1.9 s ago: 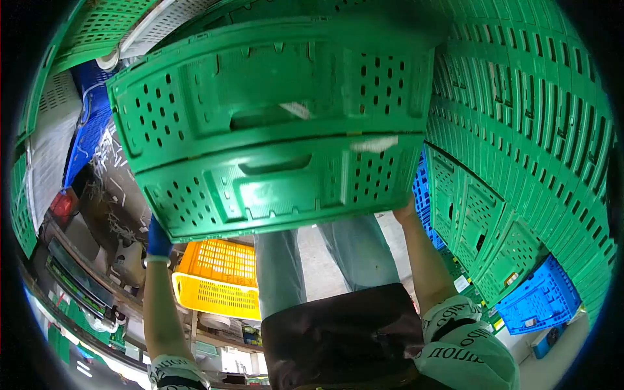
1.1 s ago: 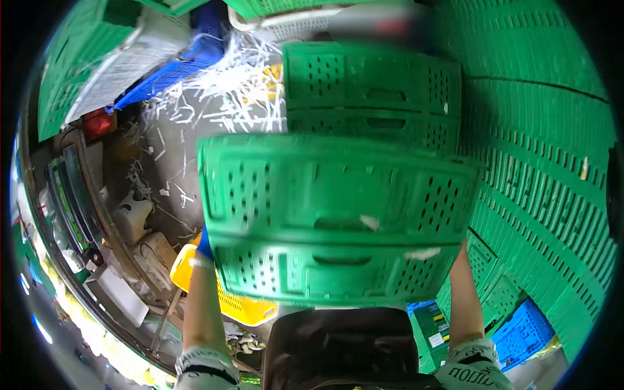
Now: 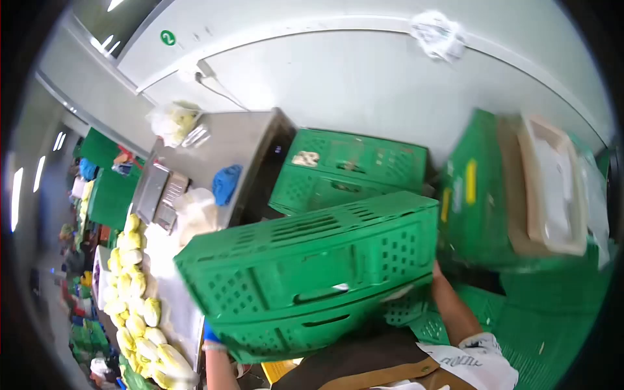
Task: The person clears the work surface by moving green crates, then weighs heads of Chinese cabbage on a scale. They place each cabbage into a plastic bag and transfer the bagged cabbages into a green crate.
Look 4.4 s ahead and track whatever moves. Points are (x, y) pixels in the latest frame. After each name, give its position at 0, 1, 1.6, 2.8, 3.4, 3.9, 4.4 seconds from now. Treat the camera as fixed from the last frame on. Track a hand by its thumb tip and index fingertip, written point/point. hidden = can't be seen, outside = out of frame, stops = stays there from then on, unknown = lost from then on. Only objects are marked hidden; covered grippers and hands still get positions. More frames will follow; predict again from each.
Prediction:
green folding crate: (312, 278) (319, 159) (317, 143) (335, 148) (334, 145) (336, 138) (323, 129)
left hand: (216, 307)/(226, 300) (266, 167)/(257, 155) (330, 179)/(330, 170) (266, 156)/(266, 153) (240, 157)/(235, 162) (235, 168)/(229, 165) (258, 178)/(255, 184)
right hand: (419, 250)/(408, 248) (360, 169)/(360, 157) (347, 91)/(342, 84) (366, 208)/(362, 203) (356, 217)/(358, 213) (403, 182)/(409, 177) (213, 152)/(215, 150)

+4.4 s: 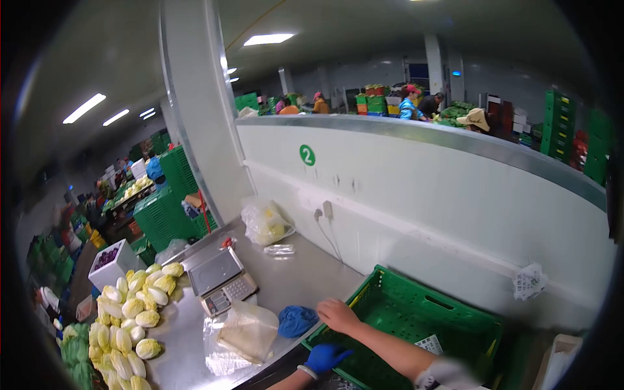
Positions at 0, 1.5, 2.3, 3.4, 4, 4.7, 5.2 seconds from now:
green folding crate: (414, 331) (345, 302) stops
head of Chinese cabbage: outside outside (148, 388) (167, 369) (167, 355) (143, 348) outside
left hand: (351, 355)/(342, 354) outside outside (161, 384)/(160, 382) (177, 360)/(173, 355) (152, 367)/(148, 363) unknown
right hand: (321, 316)/(322, 313) (257, 349)/(257, 335) (189, 363)/(189, 360) (168, 355)/(178, 352) (168, 361)/(181, 355) (156, 357)/(154, 351) outside

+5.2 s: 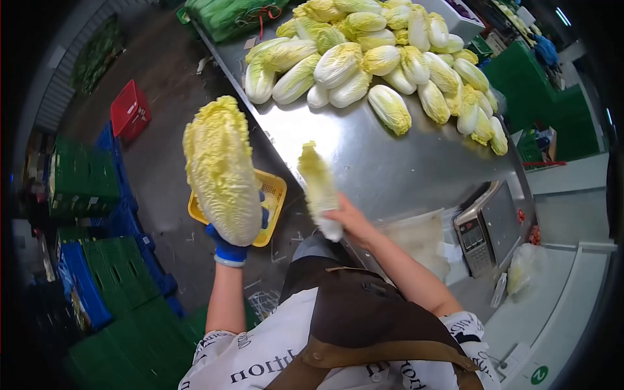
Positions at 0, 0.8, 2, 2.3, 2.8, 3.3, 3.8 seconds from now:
head of Chinese cabbage: (222, 171) (290, 170) (459, 240) (506, 232) (502, 233) (502, 231) (467, 240)
left hand: (203, 222)/(245, 186) (283, 211)/(271, 187) (448, 220)/(467, 194) (421, 231)/(431, 207) (415, 211)/(418, 199) (411, 220)/(404, 216) (462, 230)/(463, 213)
right hand: (328, 212)/(330, 194) (303, 196)/(315, 180) (474, 249)/(468, 231) (513, 235)/(511, 235) (512, 280)/(510, 282) (505, 233)/(513, 240) (470, 251)/(486, 237)

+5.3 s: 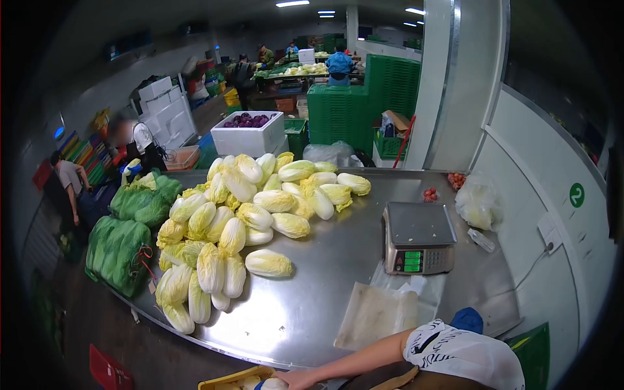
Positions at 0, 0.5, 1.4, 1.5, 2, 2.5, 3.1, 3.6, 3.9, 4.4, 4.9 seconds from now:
head of Chinese cabbage: (274, 384) outside (306, 361) (339, 344) (391, 323) (390, 325) (446, 350) (439, 358) (441, 356) (446, 339) (447, 335)
translucent plastic wrapping sheet: (377, 317) (377, 317) (377, 317) (377, 317) (387, 320) (391, 320) (444, 348) (436, 357) (438, 355) (444, 339) (444, 334)
left hand: outside/(265, 381) outside (279, 356)/(285, 346) (309, 336)/(309, 326) (355, 324)/(355, 315) (382, 323)/(373, 318) (379, 324)/(381, 320) (398, 335)/(399, 331) (411, 328)/(411, 328) (424, 314)/(428, 308) (408, 303)/(408, 301)
right hand: outside/(271, 382) outside/(284, 386) (308, 369)/(297, 337) (342, 346)/(338, 318) (387, 323)/(406, 307) (397, 319)/(399, 316) (459, 338)/(448, 336) (455, 353)/(441, 346) (458, 351)/(444, 346) (463, 329)/(450, 334) (461, 326)/(450, 332)

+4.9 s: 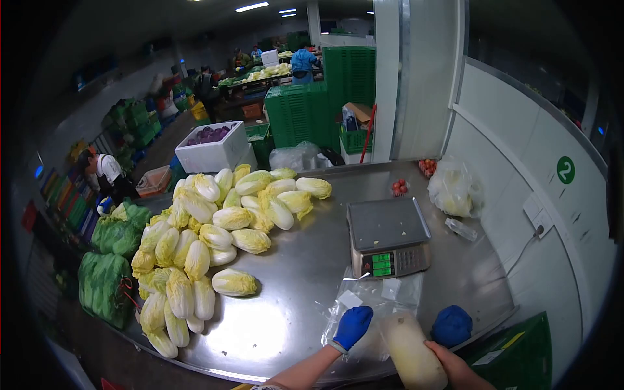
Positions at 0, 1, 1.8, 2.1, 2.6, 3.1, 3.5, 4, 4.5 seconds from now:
head of Chinese cabbage: (414, 354) (399, 355) (399, 357) (400, 358) (400, 358) (397, 360) (396, 359) (381, 336) (356, 350)
translucent plastic wrapping sheet: (413, 351) (398, 352) (398, 354) (398, 356) (397, 355) (395, 358) (393, 357) (377, 345) (357, 352)
clear plastic bag with white label: (356, 312) (349, 309) (352, 313) (346, 311) (342, 312) (350, 318) (354, 323) (379, 310) (352, 345)
left hand: (373, 317)/(373, 314) (360, 318)/(362, 313) (374, 323)/(376, 315) (364, 334)/(369, 318) (353, 328)/(358, 321) (370, 324)/(375, 317) (378, 325)/(382, 317) (398, 349)/(407, 340) (347, 361)/(364, 369)
right hand: (429, 346)/(418, 350) (405, 343)/(403, 344) (407, 344)/(401, 349) (418, 345)/(406, 350) (412, 345)/(401, 352) (404, 346)/(398, 351) (399, 345)/(396, 345) (397, 340)/(392, 332) (361, 349)/(365, 337)

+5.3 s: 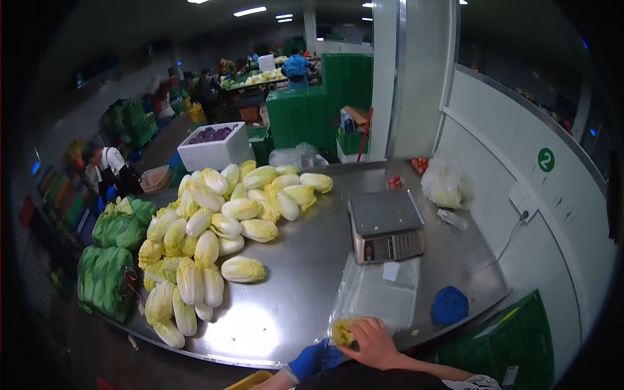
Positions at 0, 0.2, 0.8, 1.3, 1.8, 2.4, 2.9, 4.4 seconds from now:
head of Chinese cabbage: (345, 333) (352, 326) (348, 332) (354, 353) (360, 358) (358, 356) (353, 356) (347, 352)
translucent plastic wrapping sheet: (351, 331) (361, 321) (391, 270) (405, 290) stops
clear plastic bag with white label: (339, 336) (341, 335) (347, 338) (355, 365) (361, 368) (359, 365) (355, 367) (343, 353)
left hand: (325, 340)/(340, 347) (324, 336)/(339, 344) (321, 335)/(334, 339) (334, 380)/(344, 383) outside outside outside (334, 373)/(331, 366)
right hand: (342, 345)/(353, 331) (353, 344)/(359, 343) (371, 322)/(375, 313) (389, 376)/(387, 363) outside/(379, 383) outside outside (355, 372)/(345, 362)

